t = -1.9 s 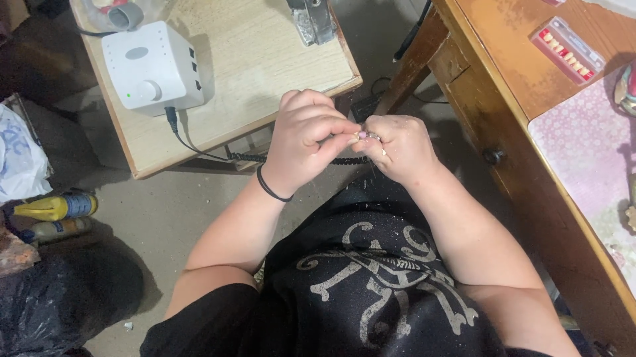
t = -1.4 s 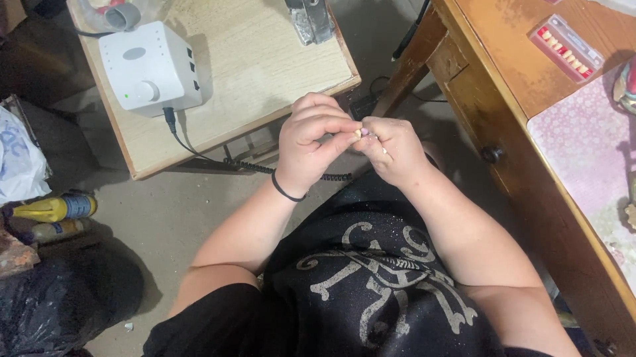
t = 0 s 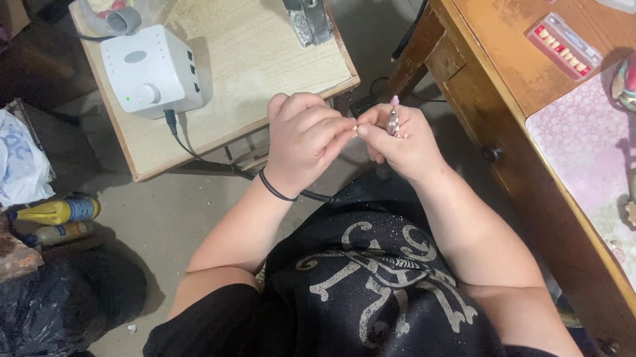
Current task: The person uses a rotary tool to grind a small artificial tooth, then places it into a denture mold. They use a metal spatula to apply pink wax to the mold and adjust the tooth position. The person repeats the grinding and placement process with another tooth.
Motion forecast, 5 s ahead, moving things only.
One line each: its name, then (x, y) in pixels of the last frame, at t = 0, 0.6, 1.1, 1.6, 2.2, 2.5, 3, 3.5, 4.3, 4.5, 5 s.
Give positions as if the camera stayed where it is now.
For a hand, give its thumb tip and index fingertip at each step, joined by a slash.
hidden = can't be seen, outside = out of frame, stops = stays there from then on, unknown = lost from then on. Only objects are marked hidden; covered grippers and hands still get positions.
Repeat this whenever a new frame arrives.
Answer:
gray rotary tool handpiece: (393, 127) (390, 129) (396, 111) (379, 114) (356, 91) (254, 78) (238, 73) (243, 77) stops
hinged articulator with pink denture molds: (629, 147) (629, 147) (629, 147) (629, 147) (629, 147) (629, 147) (629, 147) (629, 147) (629, 147) (629, 147) outside
left hand: (354, 126)/(352, 124) (357, 132)/(359, 127) (219, 101)/(215, 109) (192, 113)/(195, 115) (345, 174)/(349, 165) (267, 117)/(268, 111) (292, 92)/(290, 87) outside outside outside outside
right hand: (363, 128)/(362, 136) (362, 135)/(361, 138) (369, 132)/(397, 109) (346, 129)/(367, 104) (315, 94)/(341, 71) (371, 88)/(376, 87) (581, 234)/(590, 226) outside outside outside outside

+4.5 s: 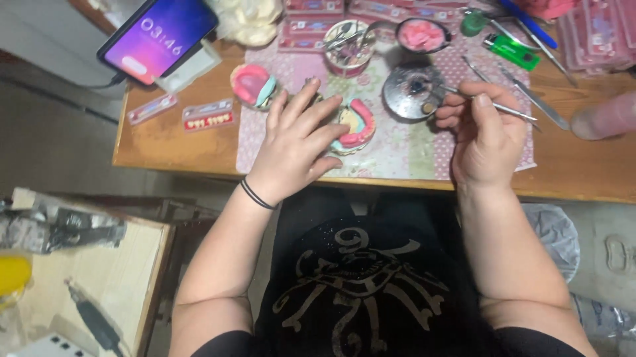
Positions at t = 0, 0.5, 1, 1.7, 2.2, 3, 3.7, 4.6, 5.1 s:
hinged articulator with pink denture molds: (308, 107) (321, 111) (324, 112) (324, 114) (324, 114) (324, 114) (325, 115) (329, 128) (321, 126)
metal wax spatula: (487, 102) (510, 83) (482, 69) (483, 64) (480, 89) (419, 164) (485, 103) (472, 122) (472, 122)
left hand: (344, 165)/(343, 130) (355, 151)/(353, 125) (364, 143)/(359, 117) (365, 146)/(361, 117) (364, 144)/(360, 115) (366, 147)/(360, 119) (365, 151)/(361, 125) (335, 162)/(333, 142) (268, 134)/(268, 130)
right hand: (478, 95)/(465, 90) (522, 79)/(507, 76) (484, 66)/(475, 65) (500, 64)/(483, 60) (504, 87)/(483, 87) (411, 176)/(409, 166) (480, 120)/(480, 117) (356, 168)/(363, 103) (346, 175)/(356, 102)

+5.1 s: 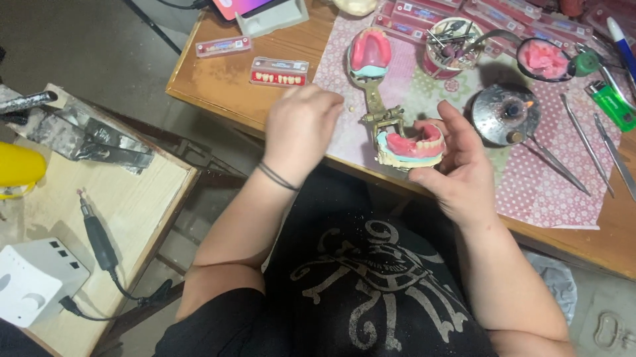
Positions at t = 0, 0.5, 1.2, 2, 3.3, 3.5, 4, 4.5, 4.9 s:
small artificial tooth: (351, 108) hidden hidden hidden (412, 148) (413, 147) (392, 150) stops
left hand: (340, 109)/(342, 105) (345, 112)/(346, 107) (337, 102)/(345, 102) (334, 95)/(331, 102) (414, 143)/(416, 138) (416, 144)/(416, 139) (389, 149)/(394, 141) (388, 146)/(394, 141) (385, 145)/(392, 143)
right hand: (410, 177)/(446, 105) (401, 182)/(440, 108) (402, 180)/(441, 108) (402, 179)/(440, 109) (400, 180)/(440, 108) (401, 180)/(440, 109) (387, 182)/(432, 110) (386, 180)/(430, 108) (381, 182)/(426, 107)

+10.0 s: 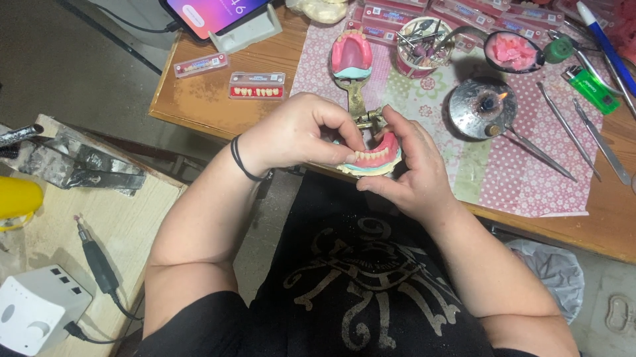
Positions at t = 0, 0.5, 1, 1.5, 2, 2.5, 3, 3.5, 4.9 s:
small artificial tooth: (358, 155) (359, 156) (359, 156) (363, 153) (379, 156) hidden hidden hidden hidden
hinged articulator with pink denture molds: (365, 117) (365, 117) (366, 118) (368, 117) (365, 119) (388, 136) (420, 144) (426, 170) (390, 181)
metal wax spatula: (543, 154) (543, 154) (543, 154) (543, 154) (543, 154) (543, 154) (529, 144) (526, 163) (497, 186)
left hand: (355, 159)/(359, 150) (357, 159)/(361, 150) (358, 161)/(362, 151) (355, 150)/(365, 124) (363, 79)/(329, 62) (395, 98)/(389, 65) (427, 117)/(465, 71) (464, 116)/(502, 77) (444, 149)/(458, 124)
right hand: (357, 187)/(389, 111) (358, 186)/(391, 112) (359, 186)/(391, 111) (361, 185)/(393, 109) (377, 182)/(412, 105) (393, 210)/(446, 127) (547, 159)/(546, 160) (530, 160)/(550, 145) (471, 171)/(493, 177)

